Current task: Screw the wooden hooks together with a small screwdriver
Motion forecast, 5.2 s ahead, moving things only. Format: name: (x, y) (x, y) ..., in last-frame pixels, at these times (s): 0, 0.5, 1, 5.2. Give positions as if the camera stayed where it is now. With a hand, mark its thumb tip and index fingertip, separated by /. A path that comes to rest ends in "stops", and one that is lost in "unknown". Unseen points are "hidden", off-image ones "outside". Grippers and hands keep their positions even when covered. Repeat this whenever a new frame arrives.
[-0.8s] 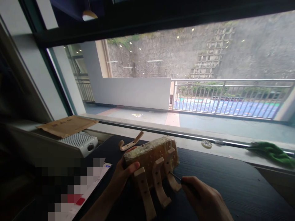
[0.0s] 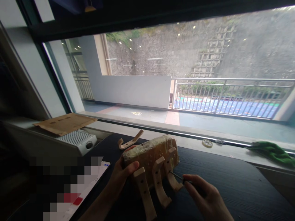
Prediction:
left hand: (138, 160)/(135, 145) (138, 160)/(136, 145) (139, 160)/(137, 145) (61, 214)/(83, 191)
right hand: (186, 183)/(182, 180) (185, 185)/(180, 179) (184, 191)/(177, 182) unknown

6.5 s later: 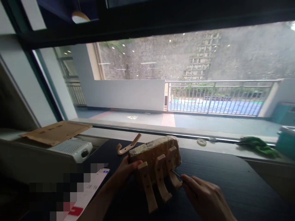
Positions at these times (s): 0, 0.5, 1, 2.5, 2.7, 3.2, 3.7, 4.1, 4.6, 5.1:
left hand: (143, 162)/(146, 154) (144, 163)/(143, 155) (146, 164)/(146, 160) (144, 165)/(144, 162) (144, 164)/(144, 161) (144, 165)/(144, 161) (144, 167)/(144, 165) (144, 166)/(144, 161) (143, 167)/(144, 157) (144, 166)/(143, 164)

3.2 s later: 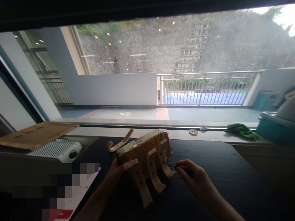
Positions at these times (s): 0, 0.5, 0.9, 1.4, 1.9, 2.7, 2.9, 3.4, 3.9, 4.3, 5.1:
right hand: (179, 169)/(176, 167) (177, 170)/(173, 167) (179, 175)/(171, 171) (177, 173)/(172, 169) (177, 172)/(172, 169) (177, 172)/(174, 170) (180, 177)/(176, 169) (178, 171)/(176, 169) (178, 174)/(173, 170) (179, 174)/(176, 166) (178, 175)/(175, 169)

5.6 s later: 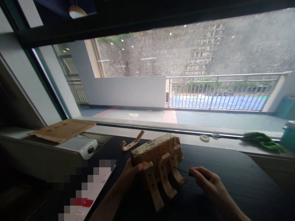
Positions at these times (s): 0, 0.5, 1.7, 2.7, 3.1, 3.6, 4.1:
right hand: (191, 171)/(188, 173) (190, 181)/(185, 176) (190, 176)/(186, 173) (193, 180)/(188, 173) (190, 175)/(188, 175) (191, 181)/(185, 176) (189, 178)/(186, 174)

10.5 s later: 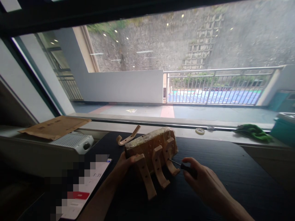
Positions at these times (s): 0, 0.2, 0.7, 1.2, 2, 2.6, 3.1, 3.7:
tape-wrapped block with three wooden hooks: (152, 153) (152, 153) (151, 153) (151, 154) (152, 160) stops
left hand: (142, 156)/(144, 148) (142, 156)/(145, 149) (141, 156)/(144, 147) (141, 156)/(144, 149) (134, 147)/(141, 156) stops
right hand: (186, 170)/(182, 165) (187, 171)/(180, 167) (183, 165)/(179, 165) (184, 172)/(177, 168) (189, 163)/(184, 161) (190, 165)/(187, 164) (189, 170)/(189, 167) (188, 174)/(187, 171)

